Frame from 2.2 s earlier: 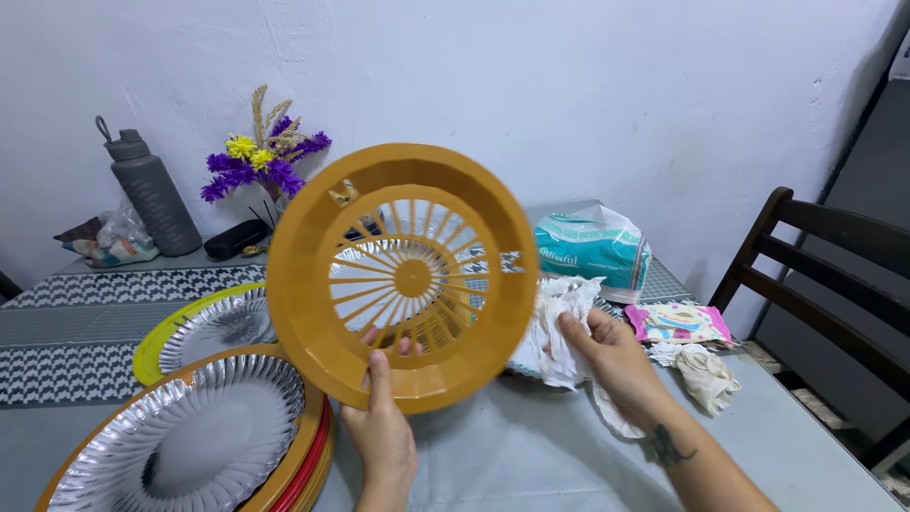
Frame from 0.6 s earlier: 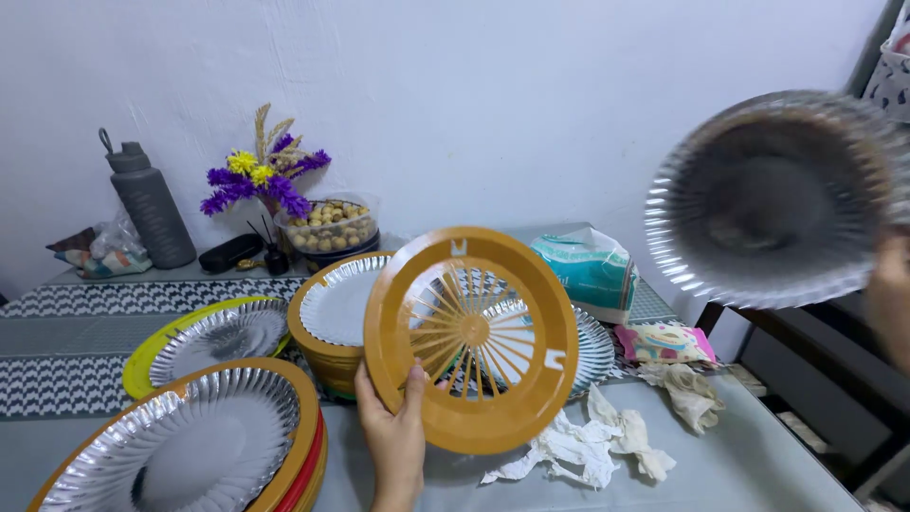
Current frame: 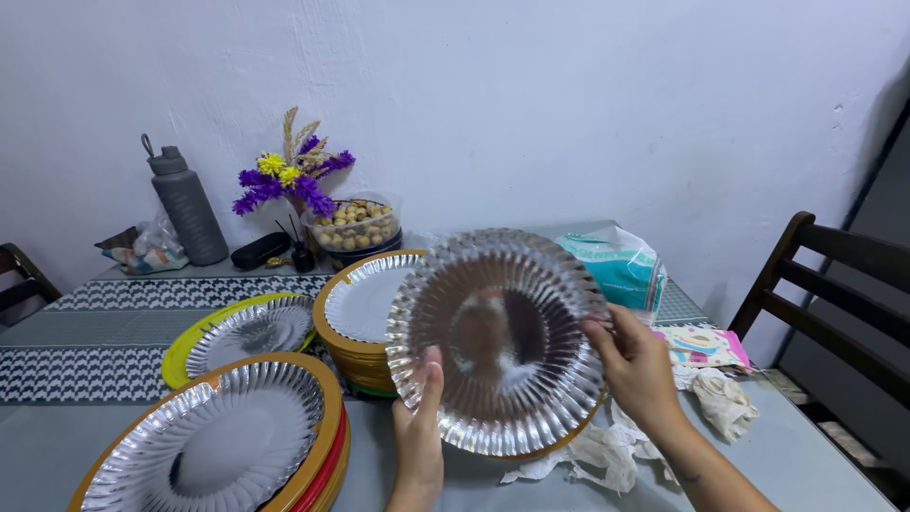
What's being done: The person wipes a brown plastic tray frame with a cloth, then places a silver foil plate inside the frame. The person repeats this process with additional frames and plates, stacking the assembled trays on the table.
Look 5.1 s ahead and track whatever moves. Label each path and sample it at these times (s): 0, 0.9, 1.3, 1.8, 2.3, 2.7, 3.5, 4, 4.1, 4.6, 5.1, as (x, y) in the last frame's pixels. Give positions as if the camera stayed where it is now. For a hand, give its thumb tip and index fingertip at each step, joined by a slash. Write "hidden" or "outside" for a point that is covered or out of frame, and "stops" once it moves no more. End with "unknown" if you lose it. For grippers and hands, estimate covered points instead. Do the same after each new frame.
brown plastic tray frame: (500, 353) (432, 314) (420, 312) (461, 316) (423, 313) (476, 319) (499, 392) (513, 400) (511, 400) (517, 398) (506, 361)
silver foil plate: (498, 341) (409, 313) (399, 314) (458, 316) (422, 312) (506, 360) (544, 398) (526, 412) (523, 412) (517, 405) (508, 393)
crumpled white tissue: (594, 458) (594, 458) (593, 446) (456, 401) (631, 384) (639, 454) stops
left hand: (429, 371)/(436, 357) (373, 370)/(400, 380) (368, 368)/(379, 367) (411, 376)/(407, 373) (388, 368)/(386, 364) (443, 371)/(405, 346) (437, 371)/(399, 351) (431, 378)/(423, 357) (428, 379)/(421, 357) (439, 377)/(416, 359) (424, 374)/(401, 347)
right hand: (588, 327)/(591, 306) (527, 379)/(579, 319) (586, 407)/(581, 388) (467, 461)/(449, 420) (638, 357)/(630, 350) (562, 358)/(574, 341) (590, 370)/(599, 338) (564, 376)/(602, 311) (563, 378)/(594, 316) (550, 377)/(579, 330) (589, 351)/(589, 335)

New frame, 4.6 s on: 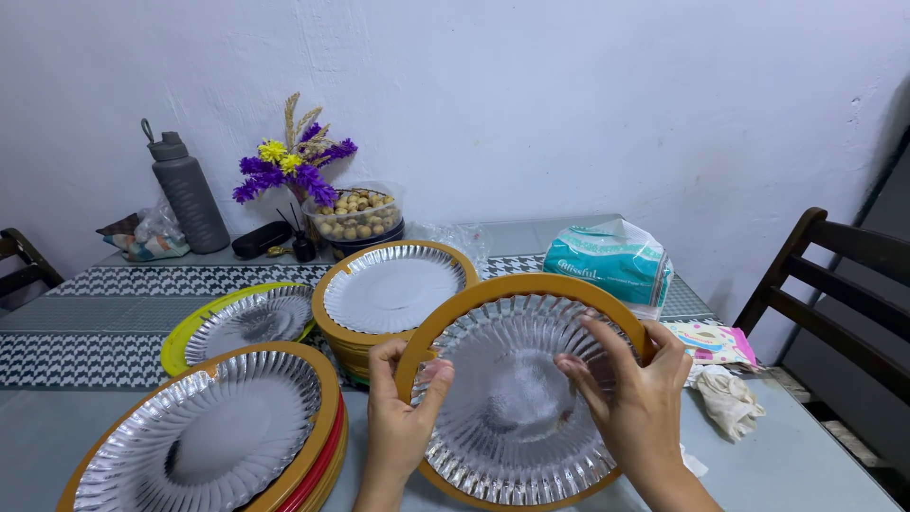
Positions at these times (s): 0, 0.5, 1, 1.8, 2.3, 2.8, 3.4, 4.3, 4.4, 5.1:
brown plastic tray frame: (523, 391) (512, 353) (528, 367) (535, 401) (520, 401) (541, 329) (531, 402) (555, 428) (550, 431) (569, 448)
silver foil plate: (523, 398) (514, 386) (530, 395) (531, 418) (529, 420) (542, 331) (531, 404) (558, 428) (555, 433) (567, 458)
left hand: (444, 368)/(421, 350) (428, 365)/(405, 337) (440, 380)/(404, 332) (558, 336)/(556, 281) (546, 321)/(565, 288) (483, 269)/(478, 233) (524, 290)/(519, 297) (566, 315)/(555, 321) (565, 325)/(561, 329) (566, 321)/(548, 339)
right hand: (559, 371)/(590, 323) (600, 344)/(600, 328) (614, 347)/(624, 315) (599, 374)/(578, 326) (593, 373)/(592, 326) (650, 323)/(647, 302) (601, 364)/(605, 314) (613, 356)/(632, 325) (608, 364)/(615, 334) (597, 380)/(608, 361)

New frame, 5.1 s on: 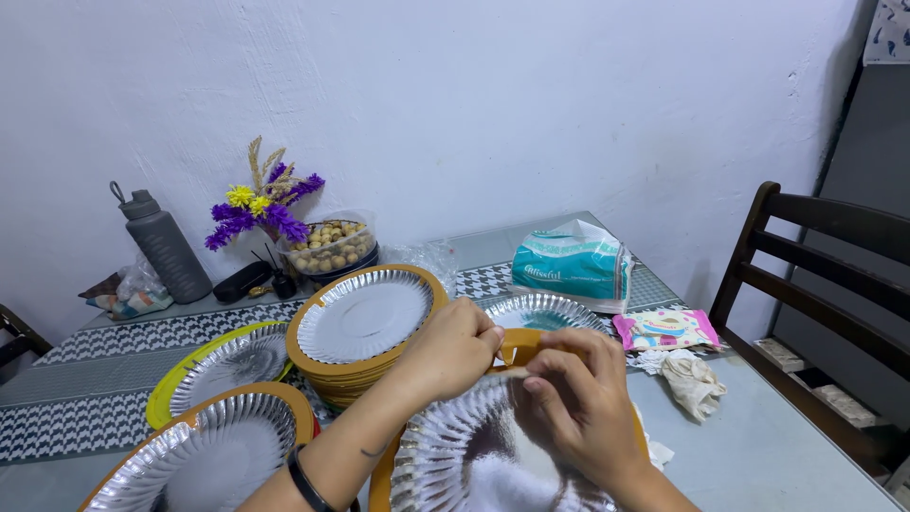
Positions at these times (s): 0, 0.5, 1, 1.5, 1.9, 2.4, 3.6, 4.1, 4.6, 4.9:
brown plastic tray frame: (509, 452) (517, 459) (525, 464) (531, 465) (525, 469) (512, 472) (484, 377) (169, 463) (192, 500) (163, 488)
silver foil plate: (508, 462) (517, 468) (526, 470) (532, 470) (526, 475) (517, 478) (490, 374) (172, 455) (187, 492) (167, 483)
left hand: (500, 330)/(489, 349) (499, 340)/(493, 352) (515, 353)/(510, 364) (502, 383)/(501, 352) (511, 378)/(498, 356) (510, 380)/(512, 355) (436, 401)/(406, 359) (84, 484)/(37, 473) outside (258, 376)/(219, 366)
right hand: (530, 383)/(537, 363) (516, 393)/(522, 383) (524, 384)/(535, 367) (530, 371)/(537, 343) (531, 380)/(545, 340) (532, 380)/(547, 359) (587, 327)/(580, 321) (585, 322)/(563, 334) (588, 323)/(566, 334) (601, 322)/(582, 331)

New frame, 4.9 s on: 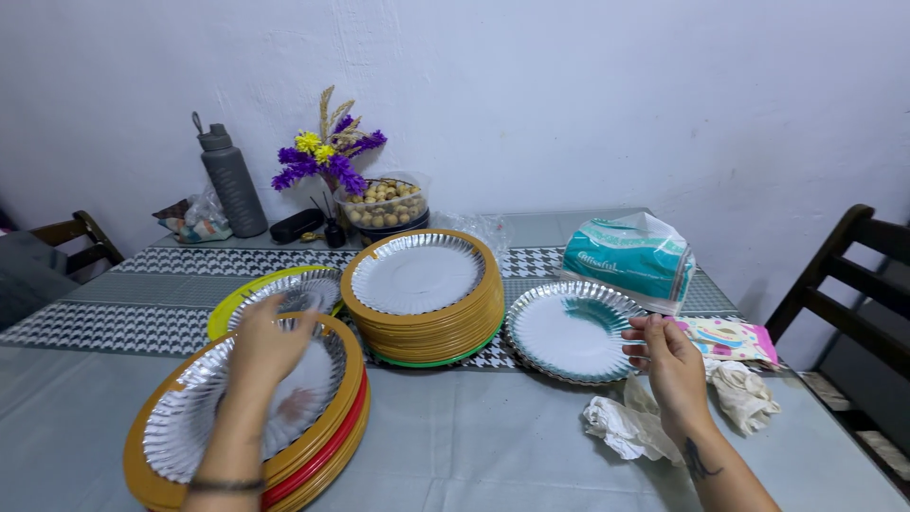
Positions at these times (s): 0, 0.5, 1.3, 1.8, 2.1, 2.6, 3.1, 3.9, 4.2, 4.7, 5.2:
crumpled off-white wipe: (641, 400) (641, 400) (658, 304) (690, 299) (594, 302) (658, 373) (659, 394) stops
brown tray with foil plate: (418, 276) (406, 275) (485, 265) (544, 331) (584, 355) (495, 282) (566, 312) (621, 290) (619, 291) (624, 289) (625, 286)
brown tray with foil plate: hidden hidden (399, 273) (399, 273) (399, 273) (399, 273) (399, 273) (415, 254) (429, 249) (424, 274) (415, 237)
left hand: (310, 315)/(275, 300) (350, 300)/(335, 302) (437, 304)/(439, 289) (499, 370)/(501, 348) (524, 395)/(525, 362) (468, 349)/(471, 336) (518, 360)/(521, 342) (427, 269)/(419, 253) (429, 272)/(419, 258) (440, 349)/(440, 306) (415, 277)/(411, 247)
right hand: (656, 318)/(632, 324) (706, 308)/(681, 314) (665, 301)/(662, 292) (671, 306)/(687, 302) (610, 338)/(607, 306) (679, 358)/(674, 338) (641, 311)/(704, 284) (698, 316)/(696, 317) (696, 316)/(693, 316) (702, 315)/(697, 317) (701, 312)/(699, 321)

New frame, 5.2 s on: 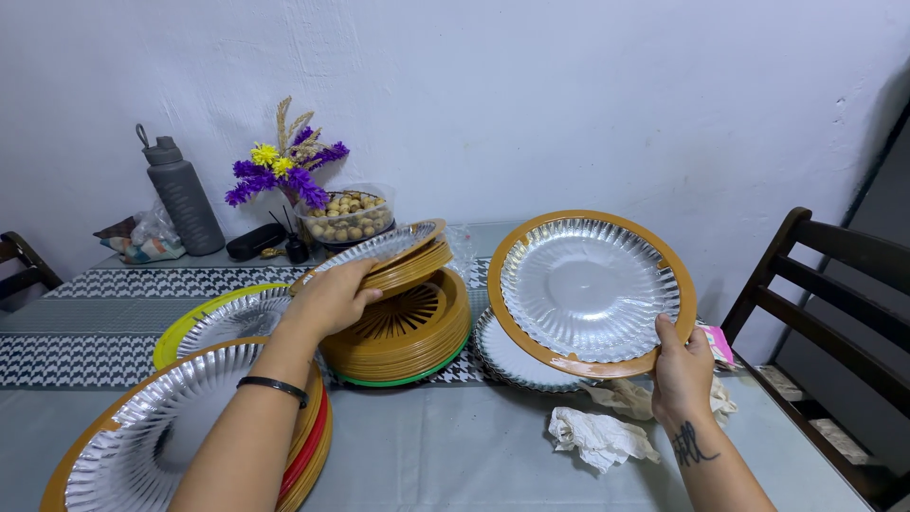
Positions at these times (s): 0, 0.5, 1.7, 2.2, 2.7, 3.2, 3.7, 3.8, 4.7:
brown tray with foil plate: (591, 293) (591, 294) (589, 283) (583, 284) (588, 296) (584, 306) (566, 330) (550, 327) hidden
brown tray with foil plate: (373, 255) (390, 264) (389, 287) (388, 277) (382, 261) (397, 263) (511, 277) (543, 301) (607, 294)
left hand: (380, 293)/(376, 262) (391, 295)/(388, 276) (401, 350)/(399, 318) (401, 301)/(396, 293) (373, 266)/(369, 258) (394, 284)/(381, 268) (499, 341)/(523, 326) (532, 378)/(558, 362) (439, 333)/(431, 289)
right hand: (662, 317)/(661, 325) (663, 317)/(660, 324) (660, 319)/(660, 313) (660, 318)/(655, 315) (667, 311)/(656, 321) (661, 315)/(651, 327) (647, 319)/(616, 313) (650, 324)/(618, 318) (660, 324)/(653, 330)

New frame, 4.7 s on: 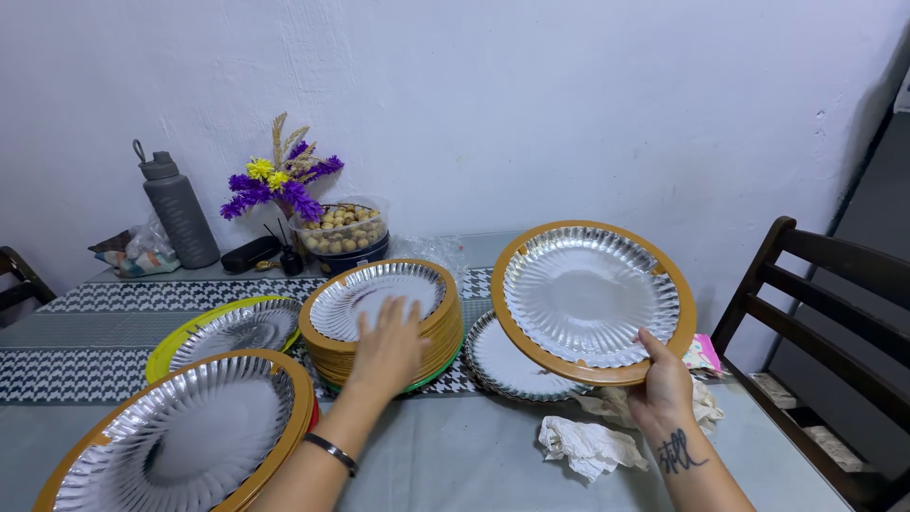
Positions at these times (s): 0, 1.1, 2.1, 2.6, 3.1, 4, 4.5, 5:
brown tray with foil plate: (591, 300) (553, 323) hidden hidden hidden hidden hidden hidden
brown tray with foil plate: (378, 303) (523, 331) (566, 313) (569, 317) (562, 308) hidden hidden hidden
brown tray with foil plate: hidden (372, 307) (364, 290) (355, 298) (349, 283) (531, 318) (511, 305) (453, 365)
left hand: (428, 342)/(419, 298) (515, 395)/(526, 374) (382, 305)/(380, 297) (398, 350)/(396, 324) (382, 314)/(371, 299) (543, 406)/(548, 407) (451, 338)/(402, 302) (389, 383)/(349, 358)
right hand: (645, 328)/(639, 335) (623, 325)/(589, 341) (634, 330)/(623, 325) (633, 331)/(623, 330) (632, 331)/(623, 324) (651, 325)/(607, 326) (619, 332)/(607, 326) (536, 388)/(525, 373)

